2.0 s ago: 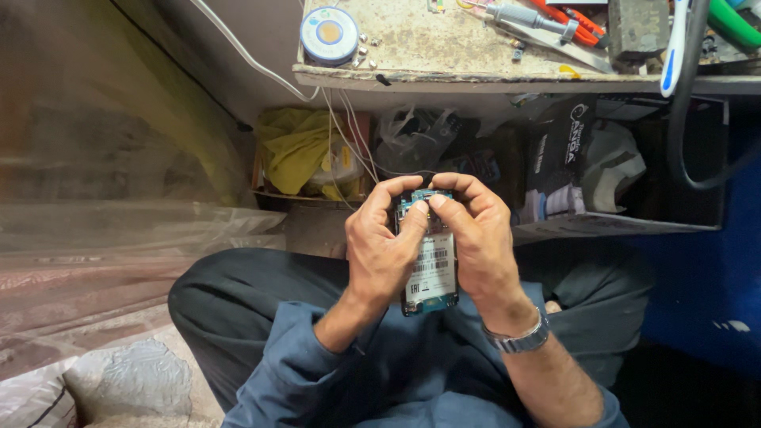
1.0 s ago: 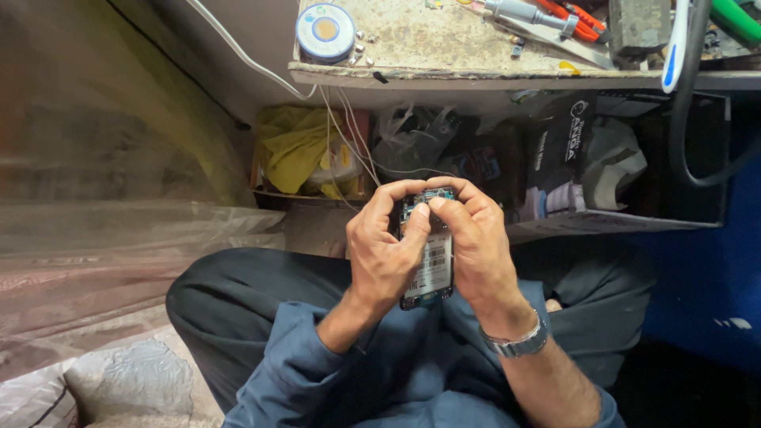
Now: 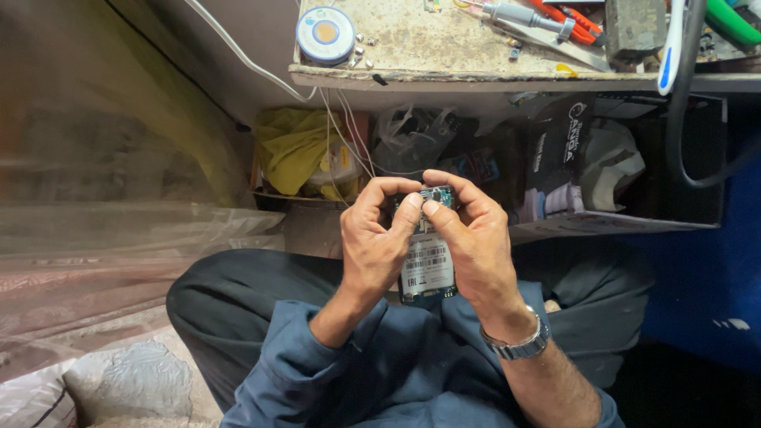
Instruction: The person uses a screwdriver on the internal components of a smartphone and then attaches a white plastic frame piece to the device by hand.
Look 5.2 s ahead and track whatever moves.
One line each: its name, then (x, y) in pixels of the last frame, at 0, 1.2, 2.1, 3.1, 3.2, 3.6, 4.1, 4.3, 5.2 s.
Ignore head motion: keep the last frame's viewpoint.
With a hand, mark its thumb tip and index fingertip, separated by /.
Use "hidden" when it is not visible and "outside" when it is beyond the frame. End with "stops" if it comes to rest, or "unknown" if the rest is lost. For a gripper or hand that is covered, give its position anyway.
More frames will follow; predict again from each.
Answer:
opened smartphone with exposed circuit board: (426, 244) (426, 254) (423, 254) (411, 260) (411, 260) (411, 259) stops
left hand: (418, 197)/(417, 189) (417, 204)/(414, 184) (422, 208)/(412, 189) (417, 213)/(410, 192) (417, 214)/(410, 193) (418, 208)/(409, 193) stops
right hand: (430, 204)/(426, 178) (429, 203)/(428, 178) (424, 202)/(425, 183) (424, 206)/(426, 194) stops

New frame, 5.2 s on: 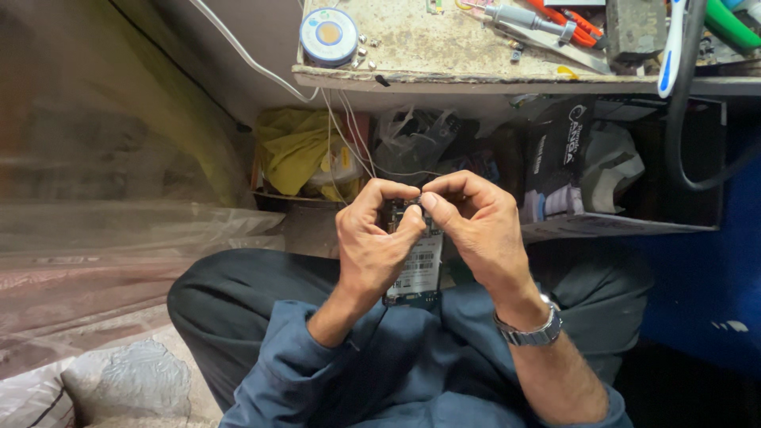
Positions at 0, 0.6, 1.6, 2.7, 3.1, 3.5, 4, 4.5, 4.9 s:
opened smartphone with exposed circuit board: (415, 252) (417, 252) (420, 241) (416, 233) (416, 236) (415, 241) (380, 276) (378, 281) (382, 282)
tiny dark phone component: (516, 45) (516, 45) (516, 45) hidden hidden hidden (424, 234) (424, 239) (414, 244)
left hand: (419, 205)/(413, 195) (422, 208)/(412, 182) (425, 209)/(414, 186) (422, 208)/(417, 166) (419, 206)/(418, 167) (421, 212)/(418, 166) (399, 259)/(403, 230) (398, 266)/(398, 249) (399, 263)/(388, 226)
right hand: (427, 199)/(425, 193) (426, 204)/(428, 190) (534, 67)/(536, 66) (518, 39)/(524, 37) (522, 28)/(527, 32) (522, 29)/(522, 26) (435, 239)/(429, 229) (433, 245)/(429, 229) (425, 253)/(421, 239)

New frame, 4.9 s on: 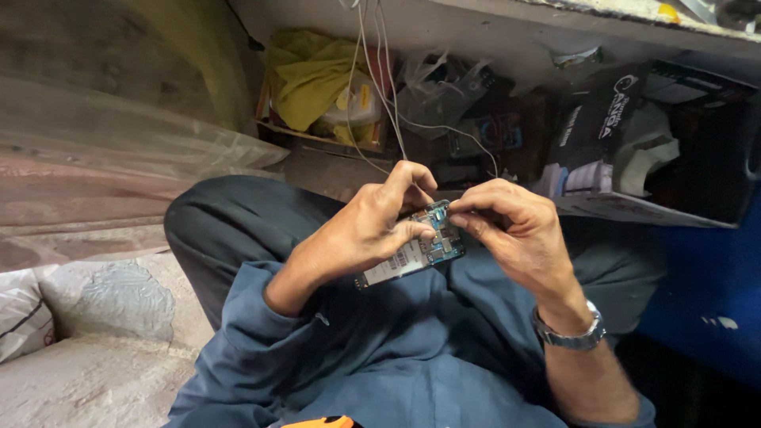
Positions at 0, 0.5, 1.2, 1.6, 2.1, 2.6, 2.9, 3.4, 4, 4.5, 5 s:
opened smartphone with exposed circuit board: (408, 246) (407, 246) (406, 249) (412, 247) (413, 248) (418, 256) (417, 254) (415, 258) (411, 261) (433, 243) (430, 229)
small square camera module: (592, 17) (592, 17) (592, 17) (592, 17) (592, 17) (592, 17) (592, 17) (592, 17) (592, 17) (592, 17) (528, 96)
left hand: (429, 229)/(424, 186) (434, 228)/(428, 178) (434, 233)/(432, 182) (437, 235)/(445, 203) (433, 237)/(441, 212) (434, 245)/(440, 217) (436, 240)/(431, 209) (435, 232)/(431, 199) (424, 226)/(413, 199) (444, 220)/(447, 215) (434, 201)/(434, 200)
right hand: (457, 222)/(456, 207) (452, 219)/(450, 204) (451, 222)/(446, 207) (461, 214)/(455, 204) (461, 214)/(455, 208) (460, 217)/(454, 208) (455, 217)/(448, 204) (445, 221)/(441, 215) (439, 226)/(430, 218) (479, 192)/(467, 177) (609, 12)/outside

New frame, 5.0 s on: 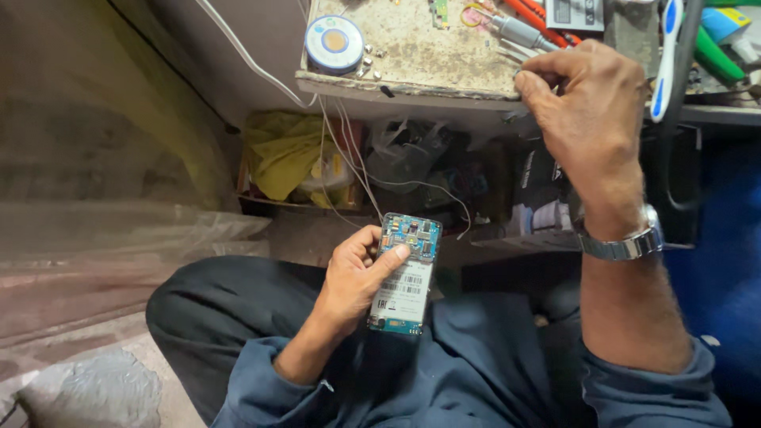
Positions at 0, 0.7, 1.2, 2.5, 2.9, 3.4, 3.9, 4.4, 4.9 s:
small square camera module: (468, 152) (420, 237) (420, 240) (421, 241) (412, 229) (411, 228) (409, 227) (407, 226) hidden
left hand: (404, 249)/(405, 247) (409, 248)/(415, 229) (412, 252)/(412, 238) (407, 257)/(409, 242) (407, 269)/(412, 253) (407, 269)/(413, 250) (407, 269)/(412, 251) (410, 261)/(386, 233) (413, 268)/(378, 201)
right hand: (521, 81)/(530, 66) (426, 242)/(425, 230) (422, 248)/(424, 233) (428, 243)/(428, 234) (416, 232)/(420, 221) (414, 236)/(417, 220) (417, 238)/(415, 225) (429, 232)/(429, 216) (418, 235)/(417, 212)

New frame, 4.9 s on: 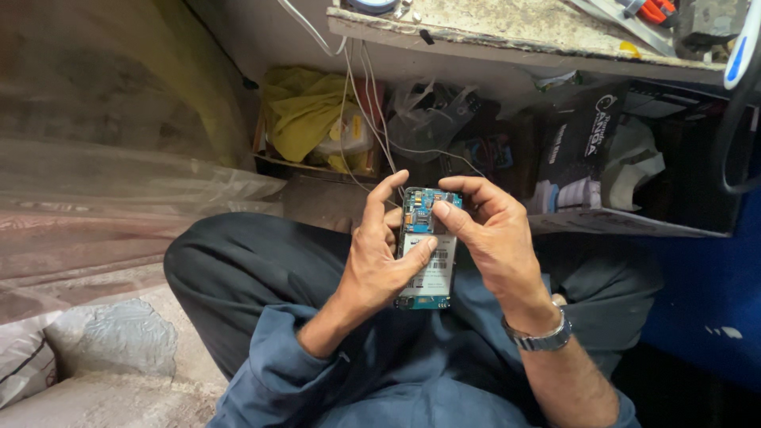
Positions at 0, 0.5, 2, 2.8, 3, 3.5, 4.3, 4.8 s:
opened smartphone with exposed circuit board: (428, 248) (410, 254) (414, 212) (421, 213) (422, 211) (412, 215) (417, 219) (428, 229)
white plastic phone frame: hidden hidden (651, 196) (486, 309) (490, 308) (479, 304) (502, 311) (428, 228)
left hand: (433, 243)/(401, 170) (413, 245)/(388, 187) (375, 207)/(411, 168) (386, 206)/(411, 168) (377, 205)/(409, 169) (374, 196)/(412, 159) (383, 201)/(414, 163) (387, 205)/(417, 172)
right hand: (440, 209)/(440, 185) (451, 208)/(445, 183) (702, 135)/(688, 111) (458, 221)/(458, 245) (460, 221)/(458, 243) (461, 225)/(457, 242) (500, 300)/(496, 257) (429, 219)/(420, 176)

